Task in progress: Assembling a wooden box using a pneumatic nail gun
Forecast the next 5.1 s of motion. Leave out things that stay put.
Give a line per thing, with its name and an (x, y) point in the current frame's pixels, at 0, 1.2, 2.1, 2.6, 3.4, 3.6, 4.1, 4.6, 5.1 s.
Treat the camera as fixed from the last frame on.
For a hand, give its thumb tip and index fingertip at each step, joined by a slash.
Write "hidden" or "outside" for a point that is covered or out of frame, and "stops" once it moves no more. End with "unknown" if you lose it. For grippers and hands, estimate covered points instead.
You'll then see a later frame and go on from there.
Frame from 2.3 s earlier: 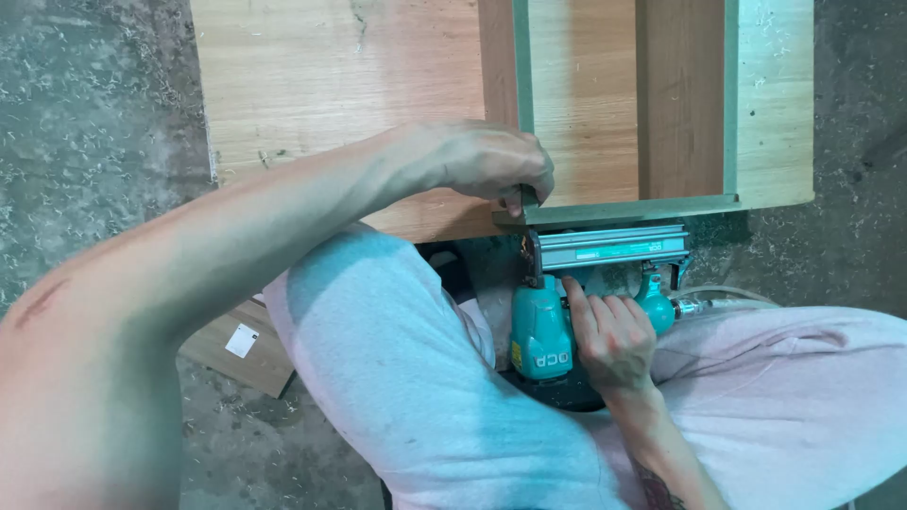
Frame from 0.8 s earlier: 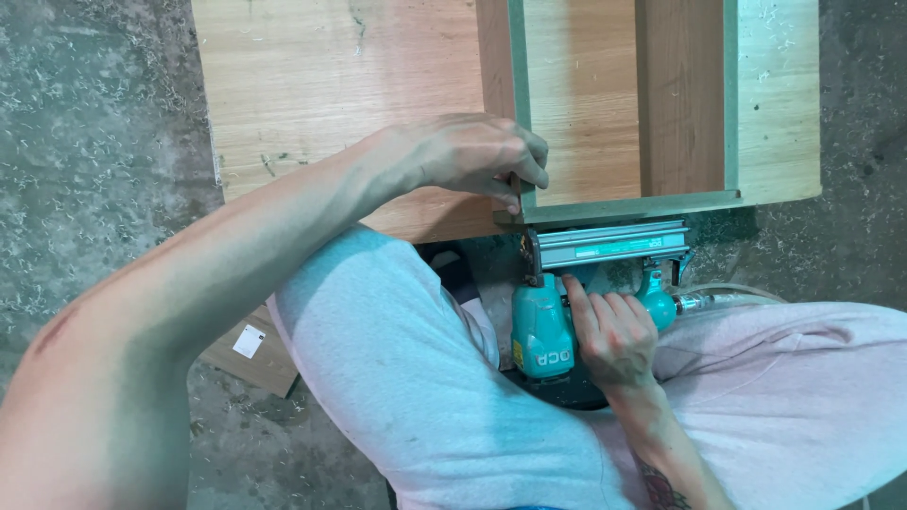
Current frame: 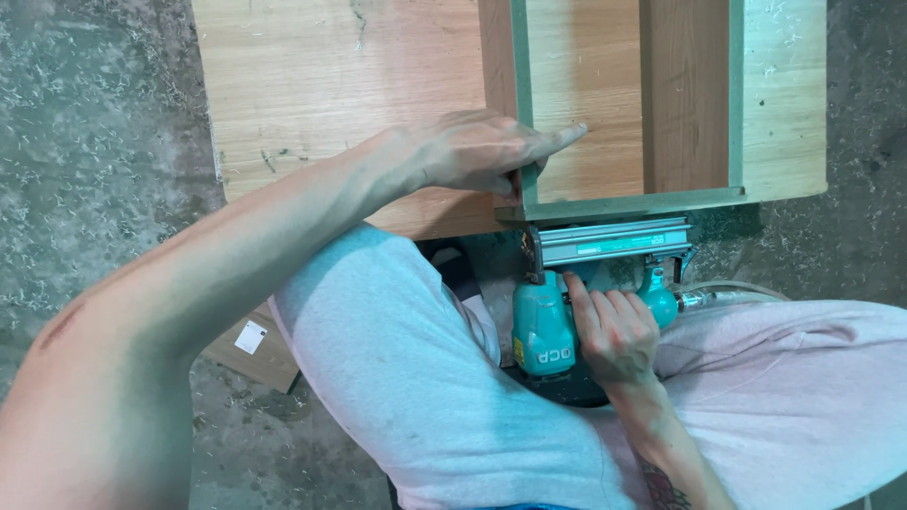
teal pneumatic nail gun: (591, 290) (592, 286) (585, 290) (585, 284) (583, 271) (588, 265) (587, 250) (584, 254) (582, 257)
three-sided wooden box frame: (616, 105) (614, 102) (614, 84) (630, 85) (657, 57) (657, 62) (657, 74) (660, 80) (657, 86)
left hand: (505, 191)/(579, 130) (500, 163)/(578, 122) (525, 203)/(531, 166) (482, 144)/(568, 70) (518, 204)/(520, 193) (519, 203)/(520, 195) (519, 205)/(516, 201) (520, 208)/(511, 208) (522, 208)/(509, 209)
right hand: (581, 293)/(565, 268) (577, 288)/(567, 271) (579, 299)/(558, 272) (584, 295)/(565, 262) (592, 283)/(567, 249) (601, 276)/(572, 243) (587, 303)/(575, 246) (582, 298)/(572, 248) (583, 301)/(570, 254)

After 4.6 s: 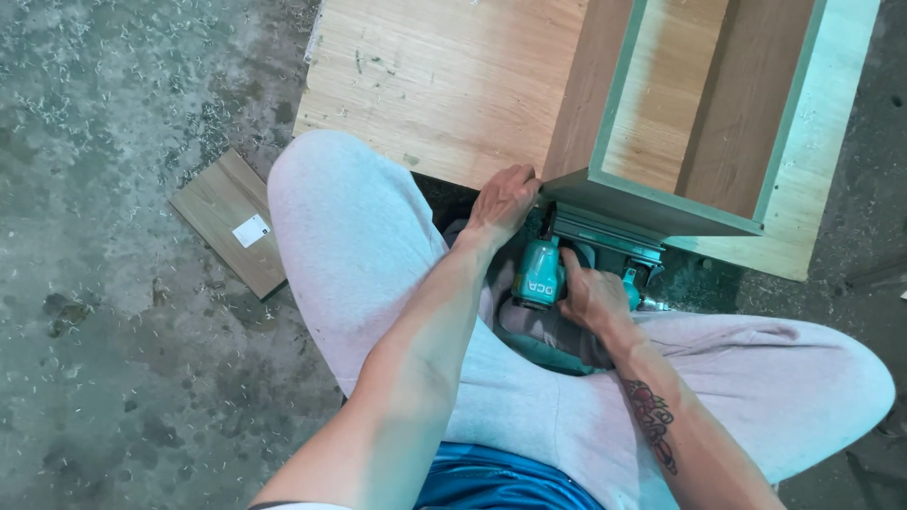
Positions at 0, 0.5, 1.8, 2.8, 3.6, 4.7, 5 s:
three-sided wooden box frame: (680, 113) (677, 116) (681, 122) (685, 123) (681, 127) (676, 135) (675, 138)
left hand: (537, 195)/(529, 194) (539, 194)/(527, 194) (544, 189)/(542, 190) (559, 180)/(555, 183) (541, 188)/(537, 190) stops

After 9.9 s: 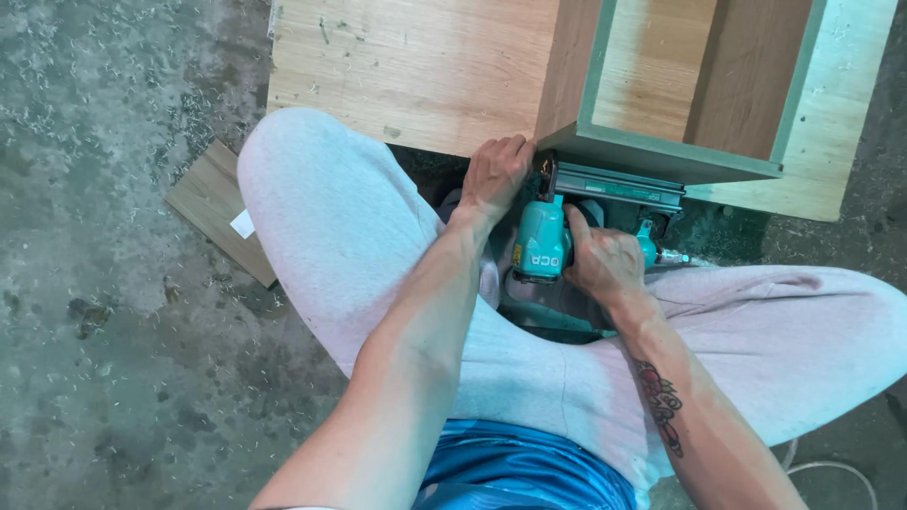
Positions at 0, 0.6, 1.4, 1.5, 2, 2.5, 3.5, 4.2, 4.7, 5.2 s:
teal pneumatic nail gun: (582, 225) (581, 226) (594, 221) (596, 220) (594, 219) (596, 220) (842, 160) (803, 125) (860, 131) (860, 131)
three-sided wooden box frame: (679, 88) (677, 90) (675, 90) (676, 90) (679, 90) (681, 94) (688, 27) (668, 60) (677, 33) (692, 23)
left hand: (533, 152)/(529, 152) (531, 158)/(528, 154) (530, 153)/(545, 112) (531, 153)/(546, 111) (522, 148)/(546, 112) (524, 151)/(545, 112) (558, 148)/(563, 104) (530, 163)/(545, 125) (548, 193)/(539, 142) (514, 181)/(515, 160)
right hand: (571, 266)/(572, 208) (566, 265)/(575, 220) (581, 255)/(577, 194) (580, 256)/(576, 195) (580, 256)/(578, 195) (582, 258)/(579, 199) (796, 189)/(820, 157) (787, 147)/(822, 95) (744, 77)/(749, 88) (780, 77)/(775, 96)

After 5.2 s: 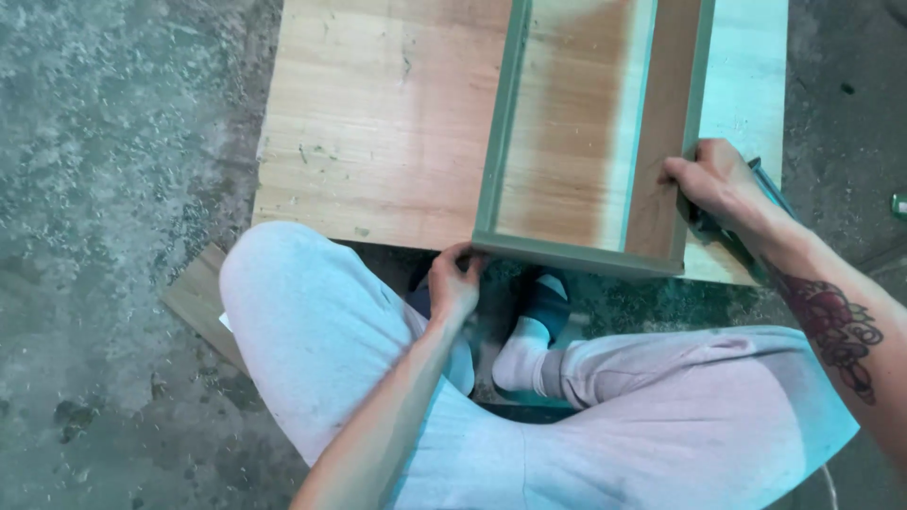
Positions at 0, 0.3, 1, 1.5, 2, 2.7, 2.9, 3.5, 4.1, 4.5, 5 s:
three-sided wooden box frame: (595, 135) (590, 115) (546, 118) (528, 82) (495, 78) (443, 123) (433, 126) (540, 91) (560, 83) (543, 116) (543, 116)
left hand: (475, 264)/(475, 247) (465, 267)/(461, 244) (420, 216)/(399, 200) (478, 239)/(430, 210) (410, 221)/(372, 183) (332, 115)/(316, 150) (417, 171)/(344, 162) (468, 85)/(455, 40) (471, 156)/(463, 87) (232, 171)/(264, 187) (324, 359)/(275, 366)
right hand: (669, 172)/(674, 186) (640, 197)/(648, 231) (577, 198)/(581, 213) (542, 167)/(564, 169) (623, 96)/(624, 83) (533, 140)/(540, 81) (575, 119)/(593, 96) (611, 193)/(626, 210) (618, 173)/(629, 190) (636, 212)/(644, 202) (642, 275)/(682, 259)

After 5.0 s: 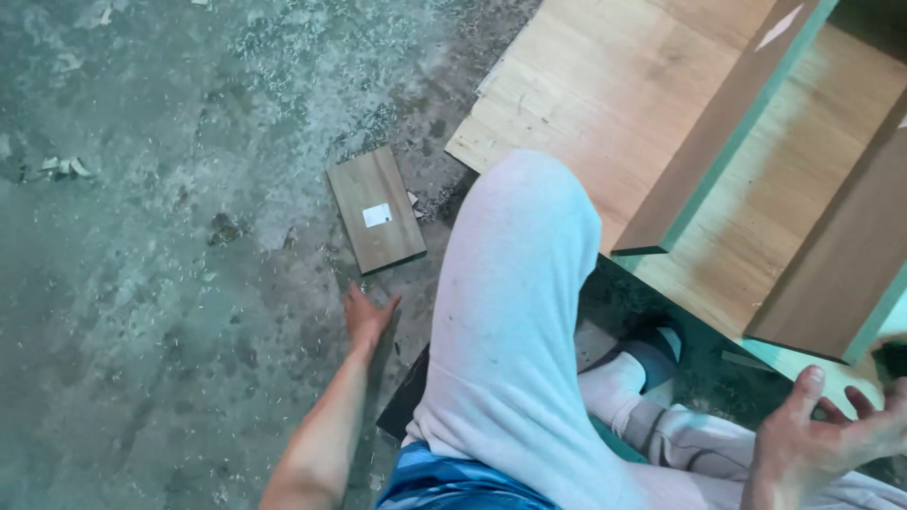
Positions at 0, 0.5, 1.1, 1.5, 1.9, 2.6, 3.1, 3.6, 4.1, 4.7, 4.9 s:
small wooden panel with white sticker: (376, 208) (347, 182) (303, 220) (293, 243) (250, 236) outside outside outside outside outside outside
left hand: (397, 298)/(350, 283) (422, 241)/(353, 233) (310, 256)/(297, 251) (313, 268)/(298, 275) (288, 259)/(278, 263) (662, 289)/(653, 257) (783, 346)/(775, 295) (902, 333)/outside outside (787, 384)/(758, 357) (687, 385)/(715, 316)
right hand: (815, 373)/(898, 380) (768, 387)/(845, 387) (731, 382)/(790, 370) (679, 355)/(725, 335) (706, 371)/(748, 353) outside/(860, 397) outside/(900, 368) outside outside outside (885, 459)/(859, 431)

